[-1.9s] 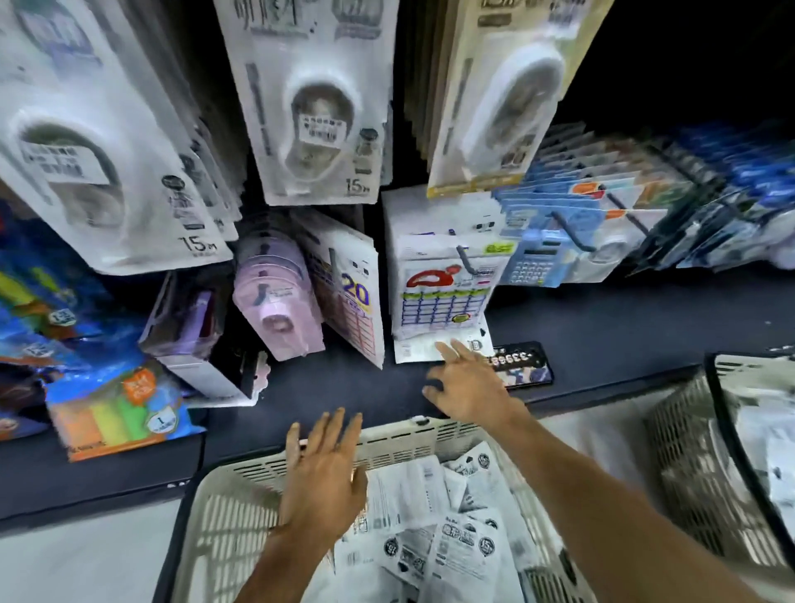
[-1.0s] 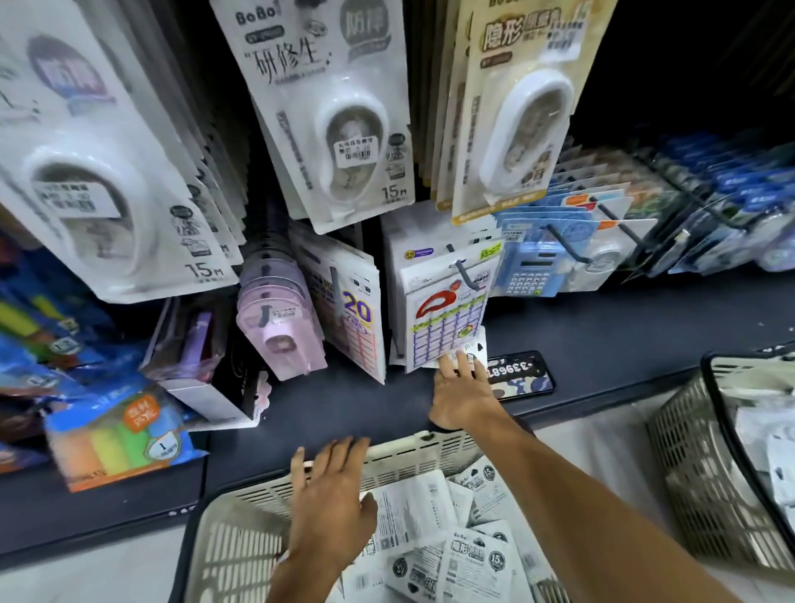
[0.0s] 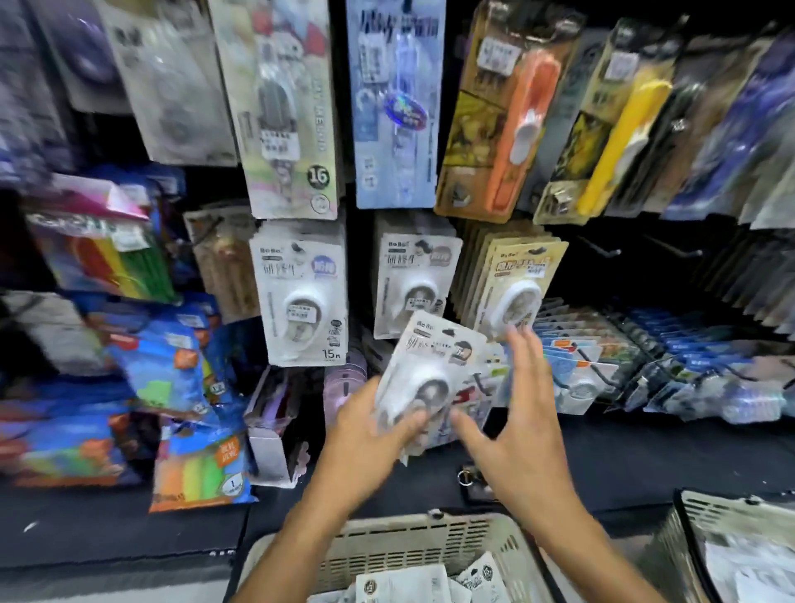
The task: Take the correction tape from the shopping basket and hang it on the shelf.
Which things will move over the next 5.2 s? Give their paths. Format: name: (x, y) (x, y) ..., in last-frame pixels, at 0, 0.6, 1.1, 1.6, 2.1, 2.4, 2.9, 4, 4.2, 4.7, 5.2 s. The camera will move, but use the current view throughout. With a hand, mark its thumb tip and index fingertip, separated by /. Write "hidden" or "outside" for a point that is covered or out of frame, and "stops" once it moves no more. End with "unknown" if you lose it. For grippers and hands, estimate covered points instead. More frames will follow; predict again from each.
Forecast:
white BoBo correction tape pack: (426, 377) (434, 335) (437, 327) (413, 298) stops
left hand: (426, 407)/(416, 385) (355, 355)/(329, 296) (355, 373)/(330, 300) (352, 385)/(334, 322) outside outside outside outside outside outside outside
right hand: (441, 414)/(474, 345) (456, 360)/(447, 347) (457, 351)/(442, 330) (445, 393)/(465, 373) outside outside outside (394, 602)/outside outside outside outside/(449, 598)

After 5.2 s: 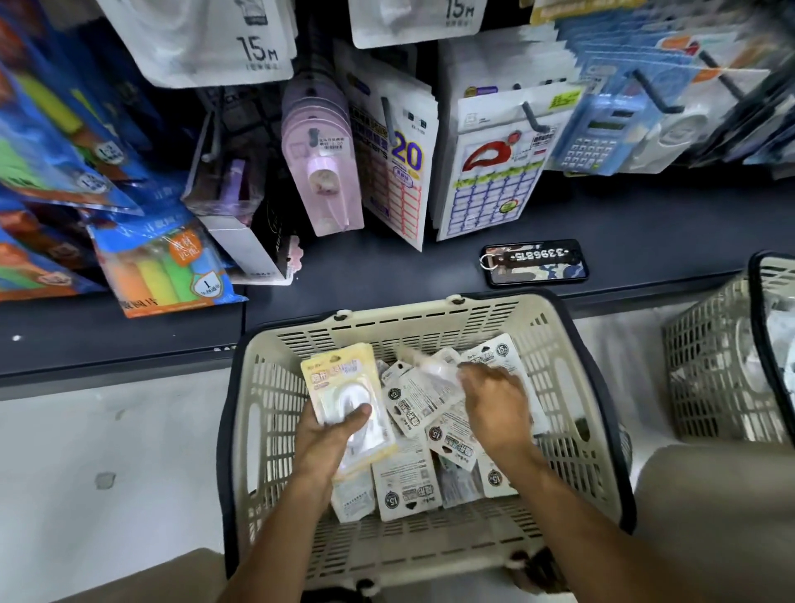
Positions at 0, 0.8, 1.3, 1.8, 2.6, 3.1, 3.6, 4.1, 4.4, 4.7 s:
yellow correction tape pack: hidden hidden (388, 431) (424, 413) hidden hidden hidden hidden hidden hidden
yellow correction tape pack with price sticker: (349, 408) (348, 420) (363, 423) (378, 426) (396, 330) outside outside outside outside outside
left hand: (371, 411)/(347, 396) (362, 403)/(347, 410) (357, 378)/(395, 399) (395, 401)/(385, 398) (430, 314)/(384, 269) outside outside unknown
right hand: (476, 379)/(469, 373) (464, 402)/(433, 368) (413, 404)/(409, 426) (483, 422)/(500, 372) (580, 264)/(563, 250) outside outside outside outside outside/(568, 3)

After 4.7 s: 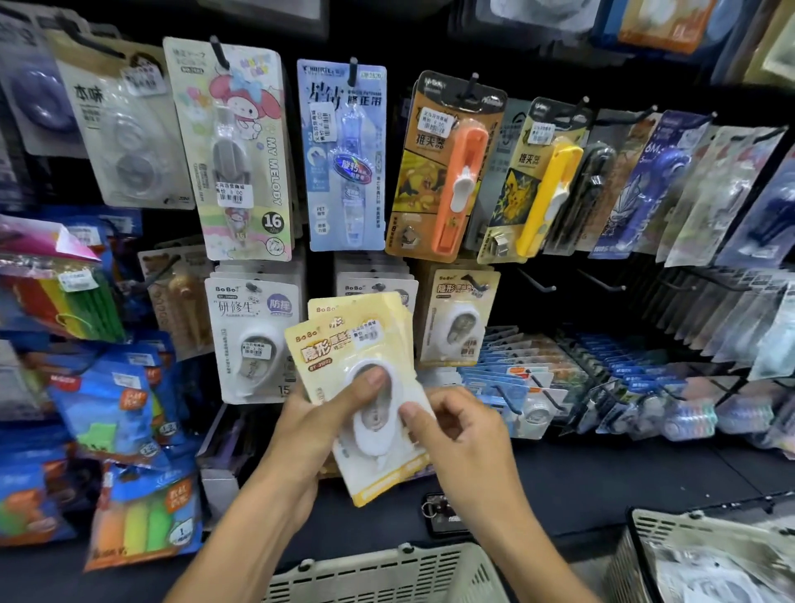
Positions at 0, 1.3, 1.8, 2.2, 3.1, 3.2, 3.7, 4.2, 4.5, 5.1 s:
yellow correction tape pack: hidden (418, 346) (493, 348) (473, 315) hidden hidden hidden hidden hidden hidden
yellow correction tape pack: hidden hidden hidden (344, 358) (476, 330) (476, 330) hidden hidden hidden hidden
yellow correction tape pack with price sticker: (365, 400) (361, 382) (365, 377) (393, 379) (362, 366) (372, 366) (488, 346) (484, 342) (474, 330) (452, 307)
left hand: (384, 389)/(374, 362) (405, 395)/(375, 350) (374, 391)/(352, 348) (413, 402)/(374, 360) (350, 359)/(357, 342) (361, 360)/(367, 344) (346, 379)/(339, 329) (344, 390)/(332, 329) (352, 396)/(341, 334) (342, 397)/(332, 335)
right hand: (403, 405)/(410, 421) (448, 370)/(435, 380) (524, 368)/(509, 384) (423, 423)/(419, 418) (470, 405)/(489, 390) (435, 411)/(441, 388) (513, 373)/(502, 368) (514, 376)/(529, 384) (486, 383)/(483, 343) (458, 360)/(442, 315)

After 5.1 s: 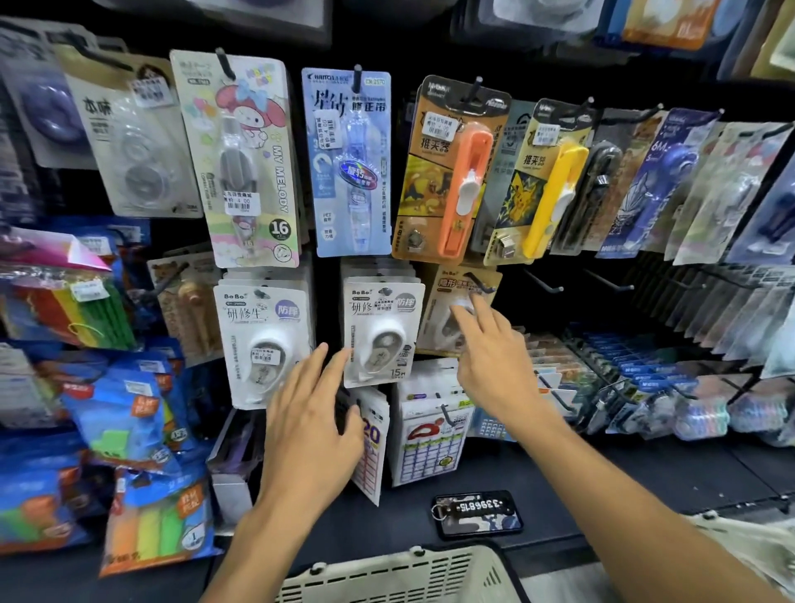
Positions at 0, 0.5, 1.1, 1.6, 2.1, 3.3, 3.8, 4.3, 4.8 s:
left hand: (351, 401)/(339, 340) (316, 404)/(285, 339) outside outside outside outside outside outside outside
right hand: (465, 363)/(449, 318) (410, 387)/(380, 332) outside outside outside outside outside outside outside

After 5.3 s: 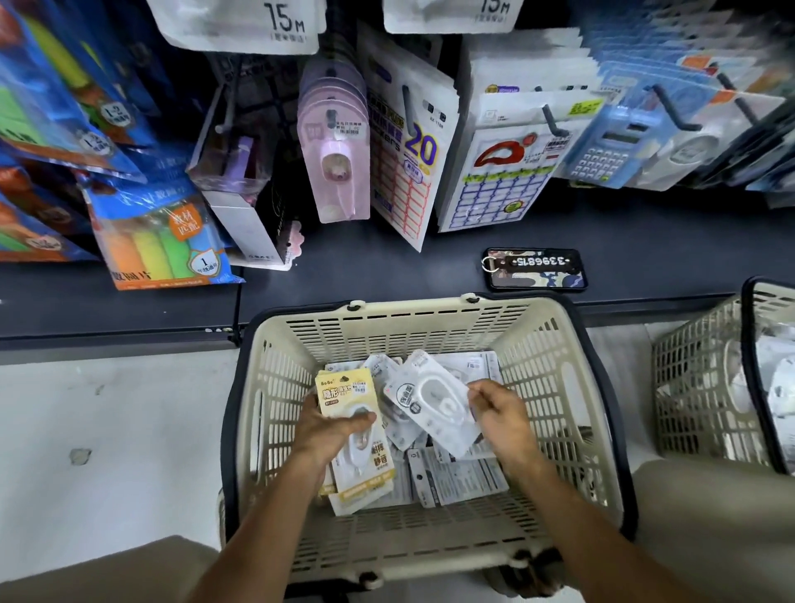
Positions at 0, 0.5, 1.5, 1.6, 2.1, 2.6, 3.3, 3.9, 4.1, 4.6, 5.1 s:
white correction tape pack with price sticker: (434, 402) (358, 422) (435, 397) (485, 365) hidden hidden hidden hidden hidden hidden hidden
white correction tape pack: (470, 368) (470, 368) (575, 400) (646, 401) hidden hidden hidden hidden hidden hidden hidden
yellow correction tape pack with price sticker: (355, 431) (373, 477) (435, 444) (464, 429) (412, 324) (570, 123) outside outside outside outside outside
left hand: (375, 418)/(352, 397) (387, 403)/(352, 394) (464, 365)/(425, 336) (513, 352)/(475, 306) (531, 73)/(437, 49) outside unknown
right hand: (475, 389)/(467, 397) (399, 410)/(399, 422) (515, 287)/(525, 295) (529, 246)/(556, 258) (661, 138)/(595, 80) outside unknown

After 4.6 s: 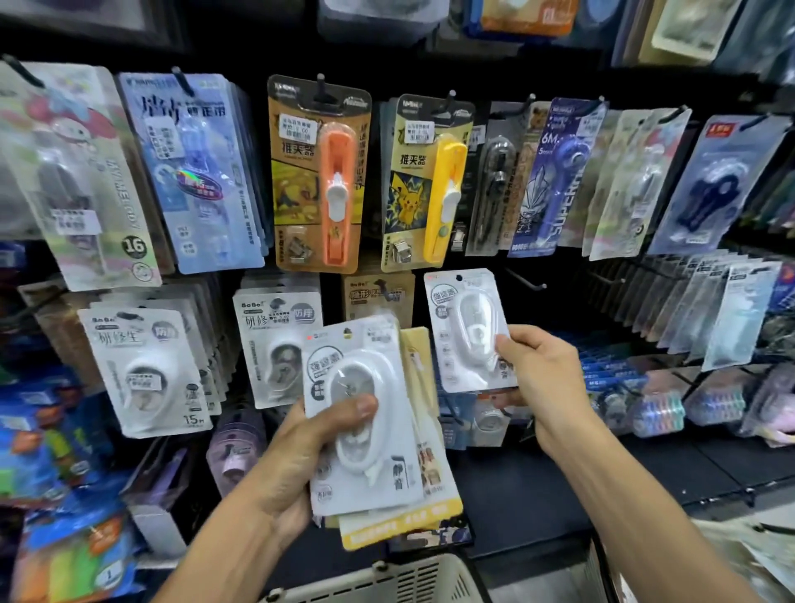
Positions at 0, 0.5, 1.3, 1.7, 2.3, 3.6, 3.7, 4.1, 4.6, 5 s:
white correction tape pack with price sticker: (359, 414) (316, 425) (401, 363) (466, 342) (433, 310) stops
white correction tape pack: (470, 329) (417, 293) (417, 293) (417, 293) hidden hidden hidden hidden hidden hidden
yellow correction tape pack: hidden hidden (314, 479) (310, 485) (316, 484) (396, 364) (397, 363) (376, 321) (376, 321) hidden
yellow correction tape pack with price sticker: (425, 460) (383, 482) (366, 420) (333, 409) (347, 396) (274, 394) (273, 394) (320, 393) (399, 355) (397, 363)
left hand: (383, 458)/(389, 398) (357, 422)/(347, 388) (355, 421)/(341, 373) (348, 413)/(329, 376) (361, 398)/(333, 357) (240, 364)/(252, 346) (242, 362)/(253, 343) (291, 357)/(305, 341) (309, 389)/(296, 341) (297, 406)/(279, 337)
right hand: (498, 338)/(485, 334) (480, 354)/(489, 338) (449, 362)/(446, 364) (518, 353)/(500, 346) (384, 411)/(383, 409) (426, 384)/(417, 391) (421, 390)/(425, 389) (370, 414)/(386, 387) (426, 383)/(412, 385) (424, 391)/(412, 391)

